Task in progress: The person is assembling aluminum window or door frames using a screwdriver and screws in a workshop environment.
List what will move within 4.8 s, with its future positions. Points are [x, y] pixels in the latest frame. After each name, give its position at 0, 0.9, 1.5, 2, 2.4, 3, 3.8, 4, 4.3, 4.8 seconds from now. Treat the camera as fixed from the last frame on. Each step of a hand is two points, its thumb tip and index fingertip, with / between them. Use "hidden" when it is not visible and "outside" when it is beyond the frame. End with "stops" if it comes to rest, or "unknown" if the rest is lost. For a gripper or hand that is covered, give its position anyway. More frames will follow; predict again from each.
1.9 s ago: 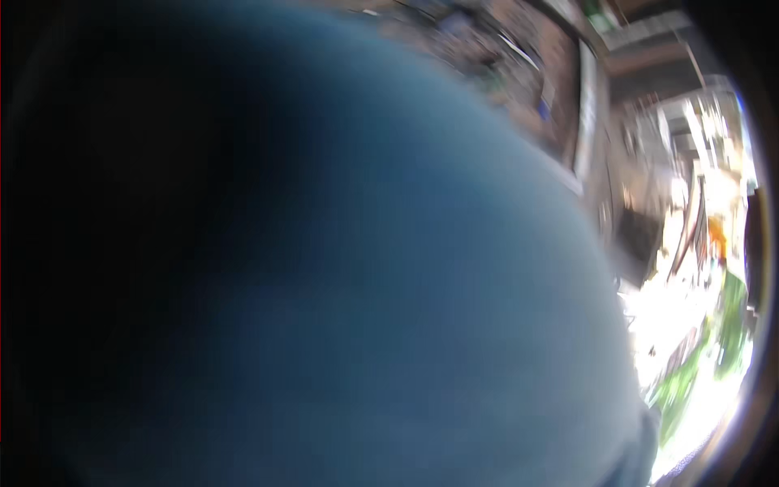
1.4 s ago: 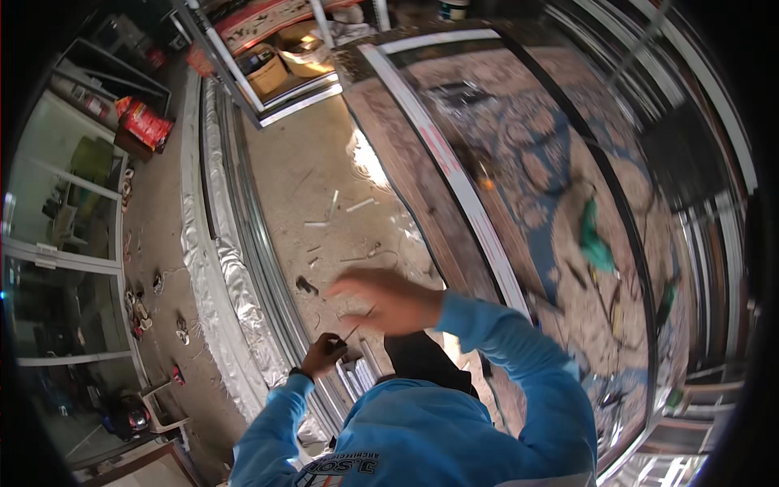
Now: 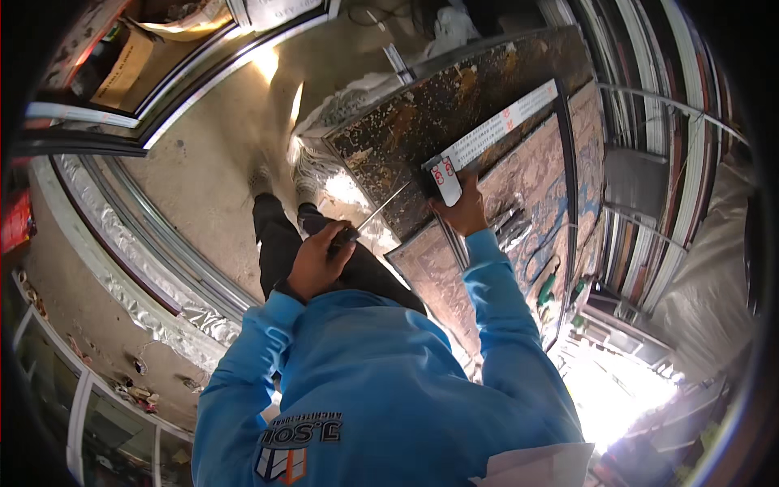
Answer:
screwdriver with black and yellow handle: [363, 225] [386, 218] [383, 224] [375, 230] [362, 231] [364, 227] [354, 228] stops
long aluminum profile with white film: [464, 253] [474, 282] [469, 277] [456, 267] hidden hidden [486, 292] [486, 291] [489, 292] [486, 287]
left hand: [352, 245]/[350, 226] [381, 238]/[381, 216] [380, 238]/[375, 234] [363, 246]/[366, 250] [353, 246]/[357, 246] [351, 250]/[346, 238] [344, 245]/[342, 245] [339, 244]/[341, 245] stops
right hand: [431, 202]/[456, 174] [436, 204]/[463, 177] [429, 207]/[456, 182] [418, 209]/[444, 185] [411, 208]/[434, 184] [405, 208]/[428, 181] [394, 204]/[419, 176] stops

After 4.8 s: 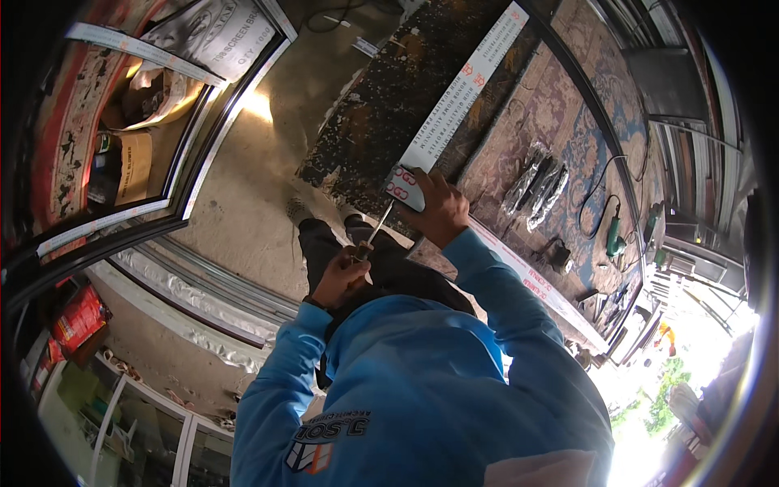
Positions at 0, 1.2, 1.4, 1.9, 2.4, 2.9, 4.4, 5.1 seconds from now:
long aluminum profile with white film: [523, 270] [530, 276] [529, 275] [531, 276] [489, 252] stops
left hand: [364, 257]/[369, 259] [369, 253]/[367, 246] [370, 258]/[372, 256] [368, 244]/[374, 246] [364, 240]/[379, 254] [358, 270]/[360, 267] stops
right hand: [405, 209]/[417, 172] [412, 210]/[423, 171] [412, 215]/[421, 172] [411, 213]/[425, 166] [392, 248]/[400, 233] [382, 236]/[379, 234] [367, 245]/[375, 248] [366, 244]/[368, 242]

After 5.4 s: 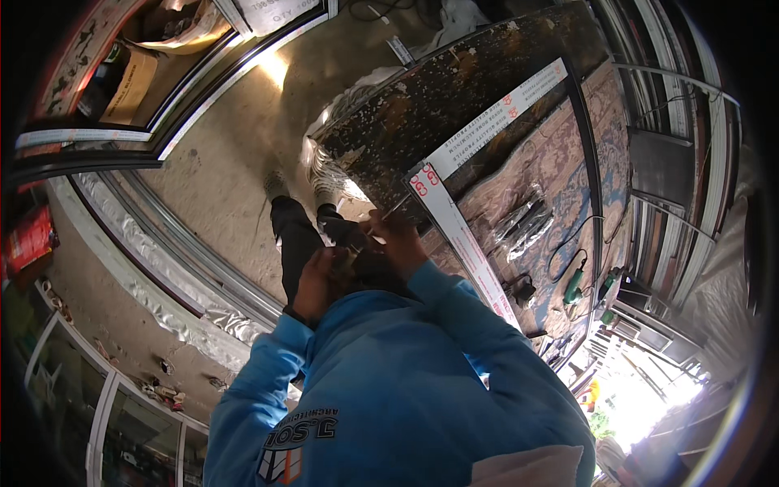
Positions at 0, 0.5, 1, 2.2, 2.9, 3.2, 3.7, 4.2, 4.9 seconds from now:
screwdriver with black and yellow handle: [369, 233] [364, 235] [361, 234] [363, 235] [366, 233] [365, 235] [365, 231] [370, 232] [398, 161]
long aluminum profile with white film: [476, 268] [476, 268] [476, 268] [476, 268] [476, 268] [476, 268] [476, 268] [459, 276] [460, 260]
left hand: [324, 253]/[333, 251] [350, 253]/[350, 250] [345, 245]/[343, 248] [354, 247]/[347, 244] [353, 242]/[346, 239] [356, 243]/[350, 243] [363, 245]/[353, 241] [370, 248]/[361, 241] [395, 196]/[384, 179]
right hand: [363, 229]/[365, 227] [381, 211]/[378, 216] [381, 214]/[382, 212] [379, 212]/[383, 211] [379, 214]/[380, 213] [380, 212]/[383, 212] [385, 220]/[393, 221] [418, 205]/[445, 172] [459, 135]/[471, 149]

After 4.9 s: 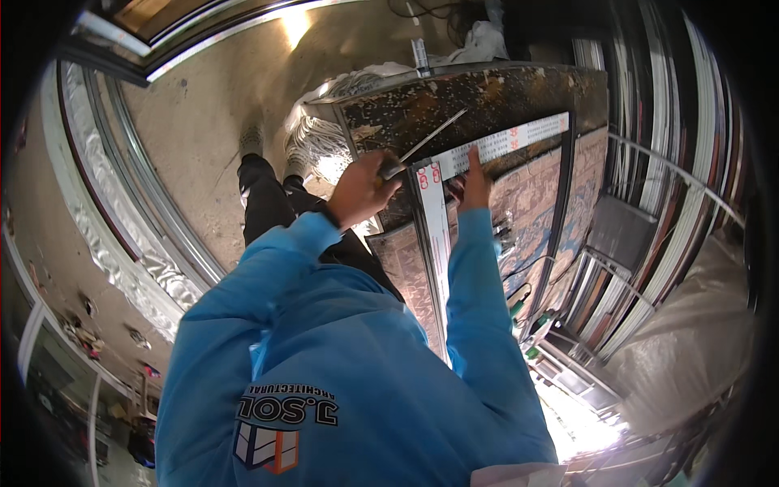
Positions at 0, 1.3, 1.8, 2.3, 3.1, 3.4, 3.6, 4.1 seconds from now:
screwdriver with black and yellow handle: [410, 153] [406, 145] [403, 136] [400, 137] [375, 150] [347, 162] [320, 212] [326, 217]
long aluminum profile with white film: [439, 262] [418, 247] [423, 265] [430, 268] [428, 271] [423, 266] stops
left hand: [397, 184]/[390, 165] [407, 171]/[398, 164] [392, 164]/[389, 164] [392, 168]/[389, 168] [366, 183]/[363, 164] [335, 185]/[333, 171] [310, 229]/[313, 213] [324, 242]/[323, 228]
right hand: [465, 151]/[466, 167] [443, 133]/[466, 159] [409, 192]/[406, 188] [408, 192]/[403, 187] [389, 216]/[412, 186] [394, 214]/[415, 187] [396, 216]/[416, 188] [401, 214]/[418, 188]

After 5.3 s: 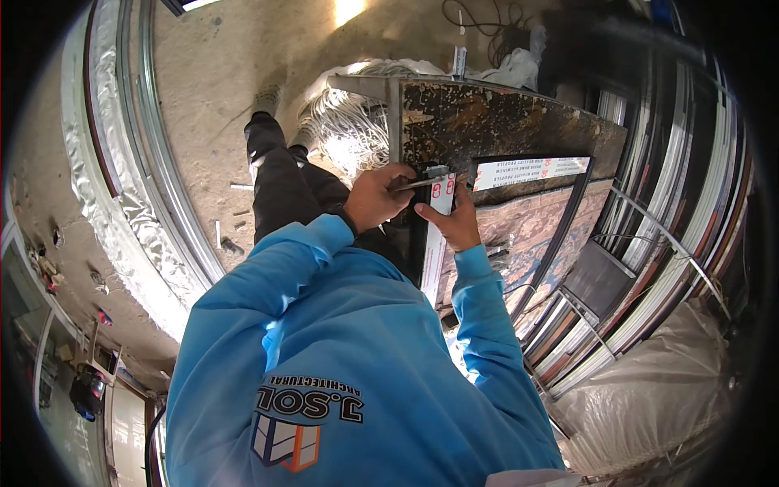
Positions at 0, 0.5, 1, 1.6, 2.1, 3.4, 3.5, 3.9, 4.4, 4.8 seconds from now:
screwdriver with black and yellow handle: [409, 186] [410, 182] [417, 131] [376, 182] [384, 174] [389, 201] [381, 201] [391, 177] [399, 178] [389, 178]
small metal corner insert: [436, 172] [436, 172] [436, 172] [436, 172] [436, 172] [435, 172] [438, 170] [436, 171] [456, 166] [431, 172]
left hand: [410, 196]/[410, 178] [413, 192]/[413, 177] [413, 148]/[408, 136] [367, 189]/[371, 184] [372, 183]/[376, 174] [382, 207]/[382, 207] [375, 204]/[376, 202] [387, 179]/[388, 175] stops
right hand: [420, 207]/[438, 187] [419, 206]/[437, 184] [413, 205]/[444, 183] [417, 198]/[454, 167] [417, 202]/[449, 168] [422, 178]/[435, 156] [426, 171]/[431, 157] [443, 169]/[436, 158] [442, 174]/[451, 151] [414, 189]/[443, 164]

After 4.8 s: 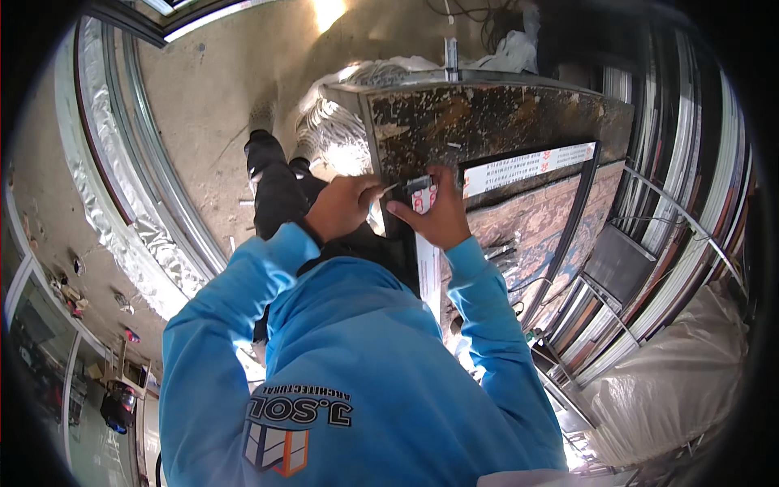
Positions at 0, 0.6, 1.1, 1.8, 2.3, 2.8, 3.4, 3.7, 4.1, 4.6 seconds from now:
screwdriver with black and yellow handle: [379, 192] [369, 174] [361, 160] [405, 154] [435, 160] [423, 184] [436, 174] stops
long aluminum profile with white film: [430, 276] [432, 273] [434, 276] [434, 288] [441, 257] [445, 288] [465, 279] [465, 279] [467, 281] [467, 275]
small metal corner insert: [419, 184] [423, 185] [478, 139] hidden hidden hidden hidden hidden hidden hidden
left hand: [379, 193]/[382, 187] [365, 174]/[369, 168] [359, 176]/[356, 162] [424, 181]/[415, 164] [434, 187]/[430, 169] [436, 208]/[429, 191] [445, 202]/[442, 182] stops
right hand: [405, 200]/[434, 171] [403, 204]/[439, 174] [449, 154]/[464, 119] [404, 227]/[431, 198] [408, 229]/[441, 201] [416, 227]/[451, 199] [481, 175]/[475, 175] [478, 176]/[473, 173] [479, 172]/[472, 171] [472, 174]/[467, 174]

